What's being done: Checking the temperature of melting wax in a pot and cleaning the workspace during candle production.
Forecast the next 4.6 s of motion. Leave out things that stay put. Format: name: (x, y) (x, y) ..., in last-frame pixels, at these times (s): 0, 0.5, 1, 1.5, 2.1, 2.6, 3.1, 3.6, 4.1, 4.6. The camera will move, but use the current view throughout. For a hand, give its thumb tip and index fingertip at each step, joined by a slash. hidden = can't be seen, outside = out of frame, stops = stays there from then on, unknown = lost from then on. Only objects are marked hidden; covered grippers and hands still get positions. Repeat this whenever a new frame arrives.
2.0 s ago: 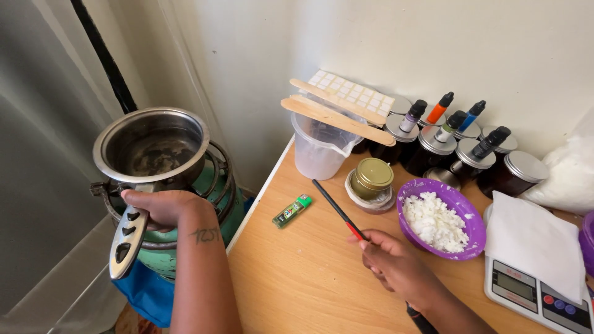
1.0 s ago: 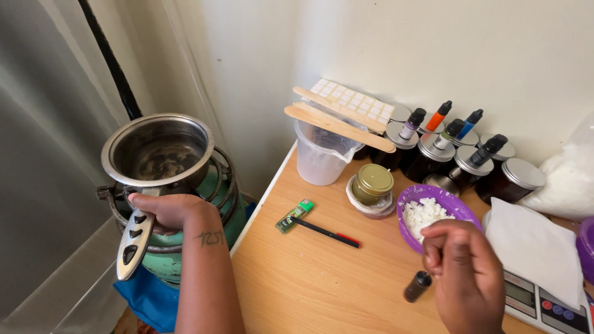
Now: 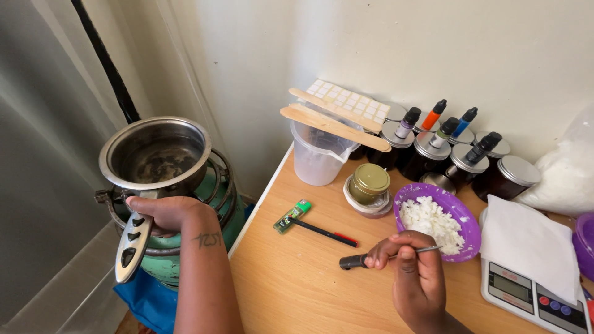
digital probe thermometer: (376, 259) (384, 256) (375, 254) (365, 246) (357, 237) (322, 176) (233, 140) (215, 138) (231, 137) (192, 145)
left hand: (129, 203)/(137, 208) (129, 204)/(136, 210) (128, 203)/(135, 207) (128, 203)/(137, 208) (130, 203)/(138, 207) (128, 204)/(140, 206) (125, 191)/(146, 208) (126, 193)/(147, 208) (127, 190)/(146, 206) (132, 202)/(151, 230)
right hand: (407, 254)/(393, 243) (406, 247)/(394, 237) (363, 249)/(358, 232) (346, 256)/(348, 231) (355, 256)/(353, 230) (331, 205)/(336, 165) (261, 142)/(260, 136) (250, 139)/(249, 128) (264, 132)/(261, 124) (205, 134)/(214, 130)

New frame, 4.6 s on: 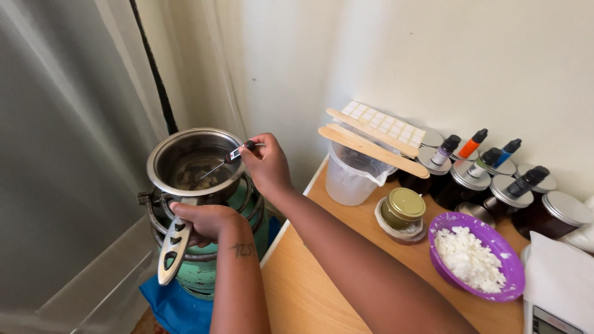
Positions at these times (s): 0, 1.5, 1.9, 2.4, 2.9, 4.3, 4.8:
white paper towel: (562, 278) (562, 278) (562, 278) (582, 295) outside outside outside
left hand: (170, 208)/(182, 236) (172, 198)/(179, 226) (178, 219)/(178, 220) (164, 238)/(167, 223) (167, 256)/(166, 230) unknown
right hand: (242, 148)/(251, 144) (256, 168)/(266, 154) (521, 303)/(516, 291) outside outside outside outside

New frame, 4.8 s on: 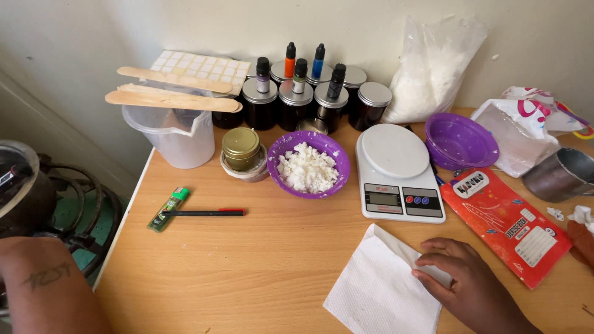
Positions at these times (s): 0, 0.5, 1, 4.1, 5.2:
white paper towel: (385, 283) (387, 287) (446, 307) (354, 319) (392, 291)
right hand: (418, 276)/(417, 266) (426, 275)/(423, 271) (475, 270)/(473, 259) outside/(310, 305) (366, 296)/(351, 259)

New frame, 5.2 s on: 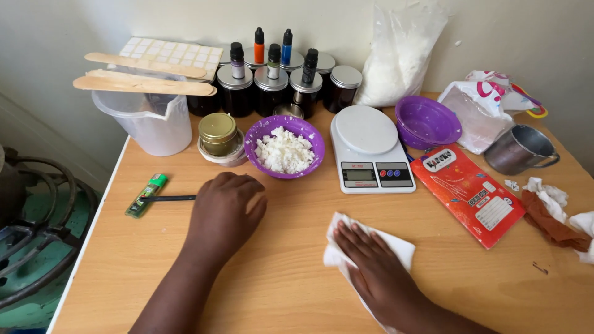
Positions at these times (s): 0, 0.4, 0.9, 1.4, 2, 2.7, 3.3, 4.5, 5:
black probe cover with red clip: (175, 198) (175, 198) (175, 198) (175, 198) (175, 198) (175, 198) (175, 198) (175, 198) (186, 187)
white paper towel: (369, 260) (302, 257) (410, 302) (391, 249) (284, 271) (482, 291) (441, 268) (298, 300) (331, 239)
green lighter: (147, 195) (147, 195) (147, 195) (147, 195) (147, 195) (147, 195) (147, 195) (147, 195) (168, 184)
left hand: (261, 199)/(262, 191) (251, 199)/(251, 196) (257, 205)/(256, 203) (258, 206)/(256, 205) (255, 208)/(256, 198) (256, 211)/(258, 203) (259, 212)/(259, 208) (204, 206)/(220, 190) (194, 188)/(181, 179)
right hand: (347, 268)/(332, 235) (281, 271)/(262, 238) (385, 317)/(368, 288) (371, 255)/(352, 224) (272, 301)/(244, 271) (455, 295)/(442, 257) (418, 269)/(402, 234) (290, 333)/(260, 323) (311, 251)/(292, 220)

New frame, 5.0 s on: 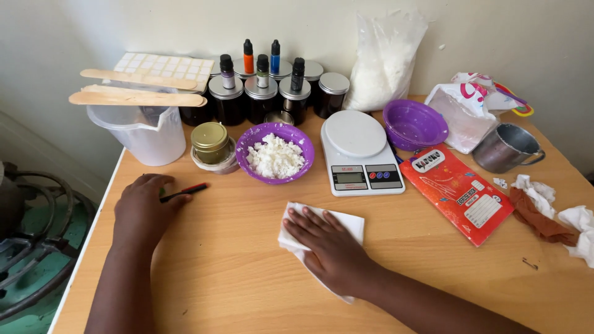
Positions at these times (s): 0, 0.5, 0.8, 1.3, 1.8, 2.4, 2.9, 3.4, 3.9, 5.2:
black probe cover with red clip: (176, 195) (154, 184) (143, 180) (156, 183) (161, 183) stops
white paper towel: (322, 241) (239, 219) (190, 242) (285, 311) (288, 228) (250, 253) (274, 229) (219, 203) (278, 283) (287, 246)
left hand: (188, 196)/(175, 187) (152, 197)/(154, 186) (147, 195)/(145, 184) (162, 192)/(162, 181) (166, 190)/(164, 183) (171, 186)/(161, 180) (169, 187)/(165, 182) (167, 185)/(163, 183) (169, 186)/(167, 183) (168, 186)/(168, 184)
right hand: (303, 253)/(283, 224) (216, 228)/(206, 199) (171, 267)/(147, 237) outside (268, 241)/(249, 216) (246, 279)/(210, 267) (256, 243)/(234, 220) (206, 214)/(181, 198) (271, 317)/(237, 295) (265, 257)/(256, 220)

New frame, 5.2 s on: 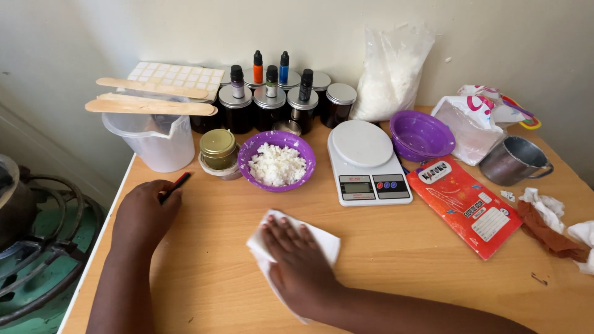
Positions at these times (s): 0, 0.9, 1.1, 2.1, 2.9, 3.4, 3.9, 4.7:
black probe cover with red clip: (172, 190) (171, 189) (172, 190) (174, 190) (183, 181) (160, 201) stops
white paper towel: (293, 255) (329, 280) (420, 252) (263, 254) (284, 267) (305, 272) (431, 294) hidden
green lighter: hidden (163, 200) (167, 202) (167, 199) (161, 209) (156, 217) stops
left hand: (177, 192)/(176, 190) (179, 193)/(174, 191) (180, 195)/(176, 193) (181, 193)/(176, 190) (170, 169)/(173, 169) (208, 178)/(238, 188) (196, 175)/(225, 186) (152, 184)/(156, 201)
right hand: (271, 265)/(262, 228) (336, 316)/(294, 281) (404, 258)/(385, 228) (245, 275)/(223, 246) (284, 247)/(292, 249) (297, 282)/(267, 265) (410, 310)/(399, 288) (340, 107)/(207, 187)

